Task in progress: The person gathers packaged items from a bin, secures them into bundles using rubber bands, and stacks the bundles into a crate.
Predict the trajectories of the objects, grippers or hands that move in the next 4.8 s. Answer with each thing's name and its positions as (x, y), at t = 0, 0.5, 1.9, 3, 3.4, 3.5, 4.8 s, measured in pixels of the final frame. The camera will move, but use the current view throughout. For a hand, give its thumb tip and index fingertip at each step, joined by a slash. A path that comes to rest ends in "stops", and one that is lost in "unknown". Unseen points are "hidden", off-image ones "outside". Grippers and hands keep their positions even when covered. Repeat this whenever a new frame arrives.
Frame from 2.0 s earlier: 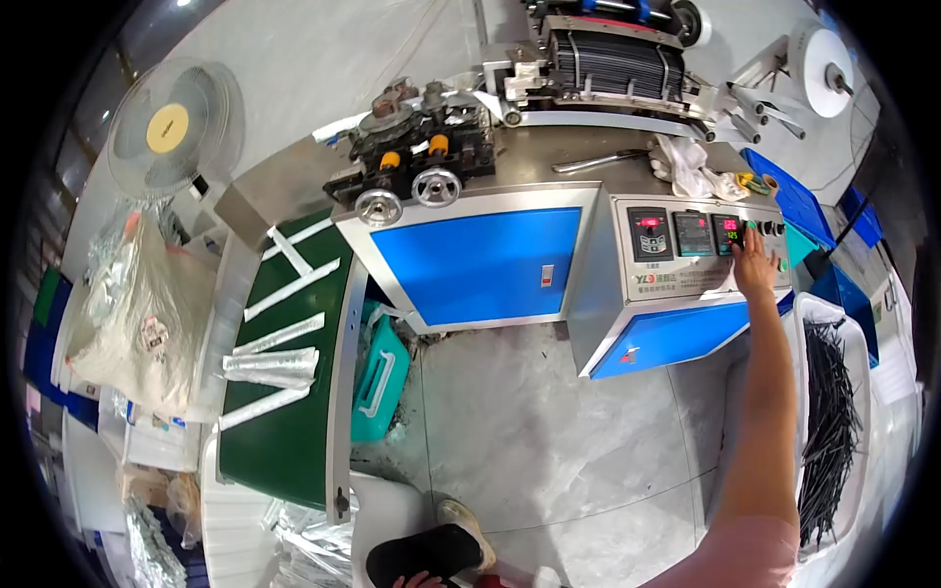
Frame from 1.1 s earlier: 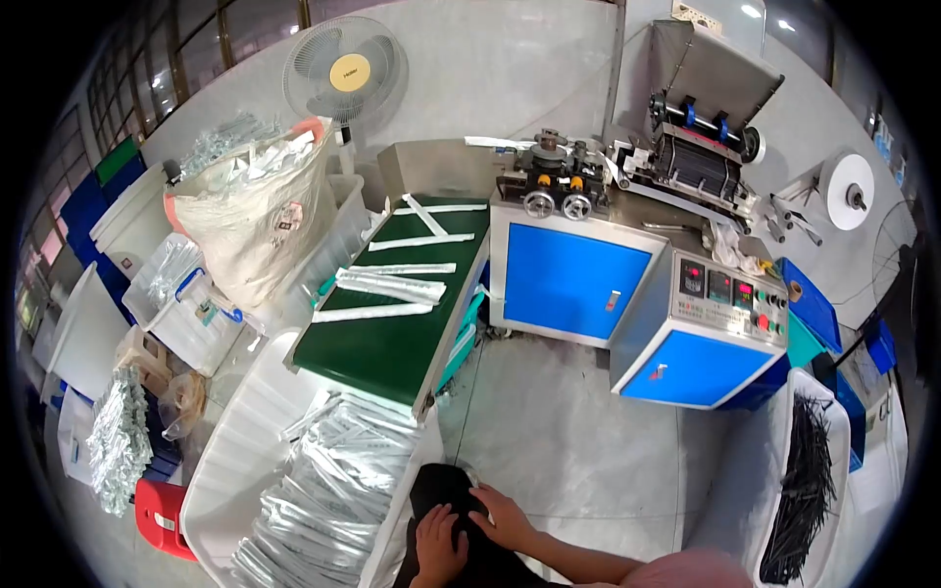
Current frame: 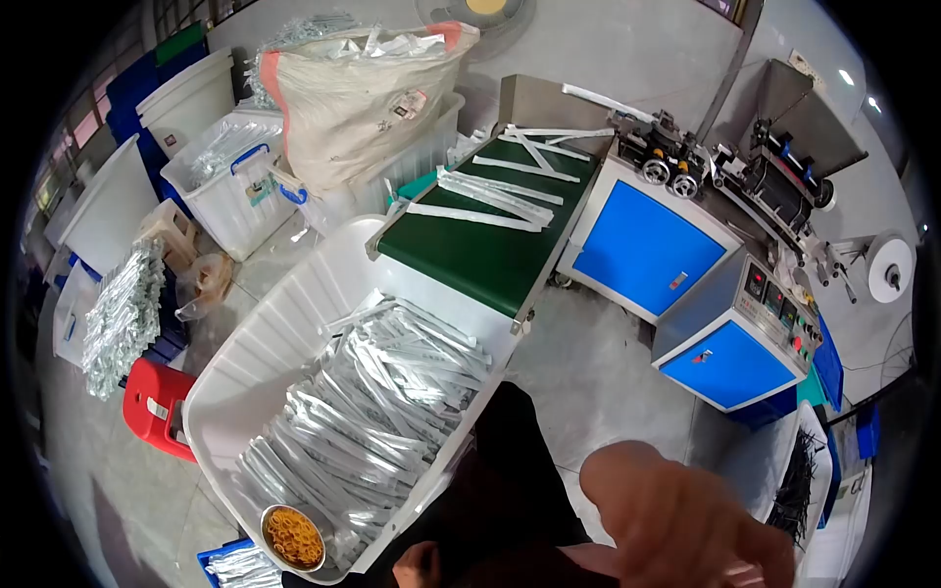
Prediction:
left hand: (432, 550)/(429, 544) (445, 543)/(443, 539) (545, 466)/(549, 449) (547, 440)/(548, 424) (427, 525)/(426, 512) (422, 515)/(418, 502) (424, 489)/(419, 479)
right hand: outside (732, 573)/(724, 583) (629, 216)/(629, 219) (551, 360)/(549, 356) (408, 380)/(428, 342) (389, 373)/(421, 346) (384, 382)/(388, 382)

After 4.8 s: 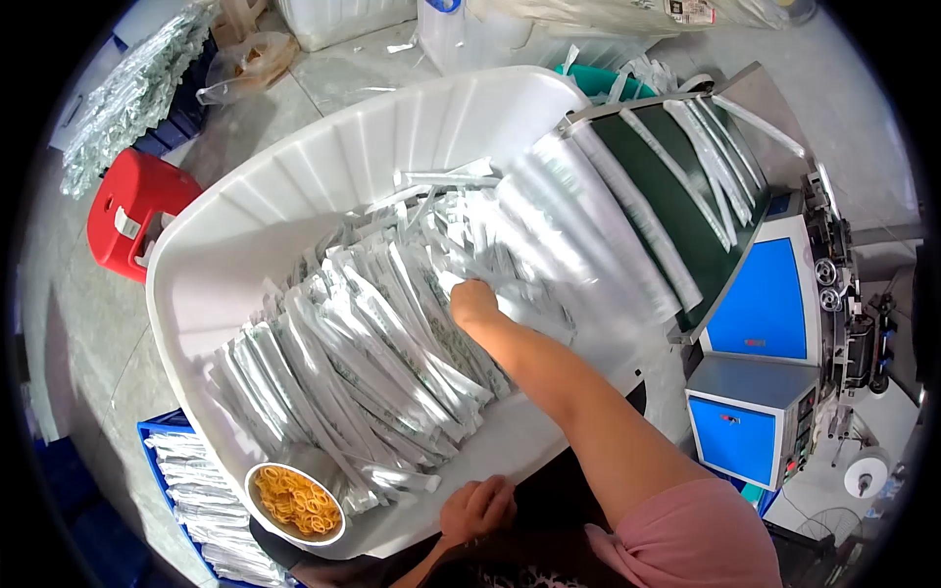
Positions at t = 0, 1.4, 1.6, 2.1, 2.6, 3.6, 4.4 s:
metal bowl of rubber bands: (296, 503) (296, 503) (296, 503) (290, 498) (286, 561) (309, 458) (307, 472)
left hand: (506, 495)/(511, 487) (385, 569)/(380, 567) (299, 551)/(276, 549) (294, 534)/(268, 537) outside (310, 491)/(301, 489) (338, 533)/(286, 524)
right hand: (464, 293)/(465, 294) (449, 296)/(441, 260) (330, 416)/(305, 395) (314, 436)/(282, 429) (307, 486)/(285, 461) (380, 456)/(350, 419) (380, 418)/(418, 345)

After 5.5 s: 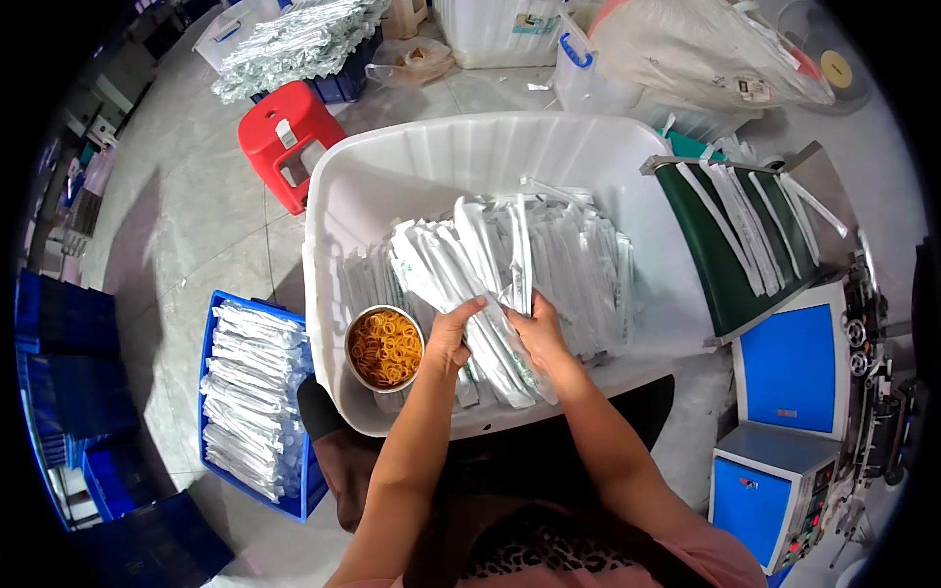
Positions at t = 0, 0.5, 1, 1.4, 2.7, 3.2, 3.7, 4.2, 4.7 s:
bundle of white wrapped straws: (473, 301) (400, 339) (466, 477) (405, 480) hidden hidden hidden (416, 519) (420, 537)
left hand: (481, 301)/(482, 294) (391, 331)/(420, 283) (453, 500)/(507, 456) (427, 482)/(432, 423) (346, 454)/(348, 415) unknown
right hand: (501, 306)/(507, 290) (474, 296)/(496, 271) (438, 396)/(420, 375) (401, 410)/(393, 365) (392, 358)/(397, 359) unknown

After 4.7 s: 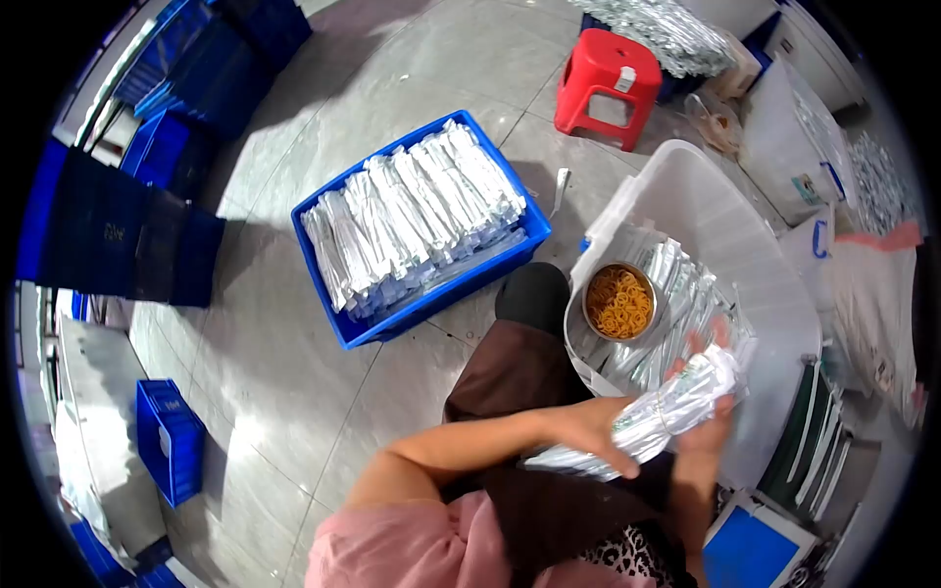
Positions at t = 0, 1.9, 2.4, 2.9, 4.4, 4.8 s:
bundle of white wrapped straws: hidden hidden hidden (688, 330) (710, 334) (686, 329)

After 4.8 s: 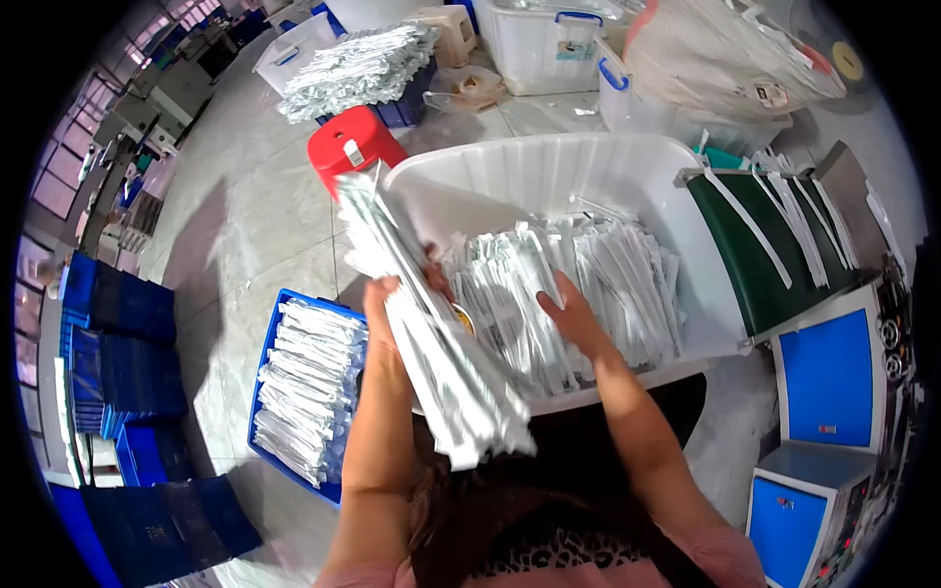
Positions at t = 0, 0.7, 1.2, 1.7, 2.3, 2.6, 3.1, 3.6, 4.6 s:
bundle of white wrapped straws: (429, 326) (467, 434) (359, 445) (377, 440) (413, 432) (415, 447) (425, 453) (431, 477) (316, 386)
left hand: (393, 283)/(433, 253) (462, 437)/(510, 396) (351, 454)/(360, 404) (377, 430)/(381, 397) (423, 428)/(430, 388) (428, 454)/(444, 413) (426, 465)/(463, 425) (476, 494)/(490, 463) (340, 418)/(321, 406)
right hand: (538, 287)/(557, 265) (471, 354)/(459, 288) (416, 454)/(413, 435) (455, 350)/(455, 348) (429, 396)/(423, 375) (448, 379)/(433, 360) (443, 392)/(437, 351) (410, 452)/(394, 411) (370, 421)/(372, 416)

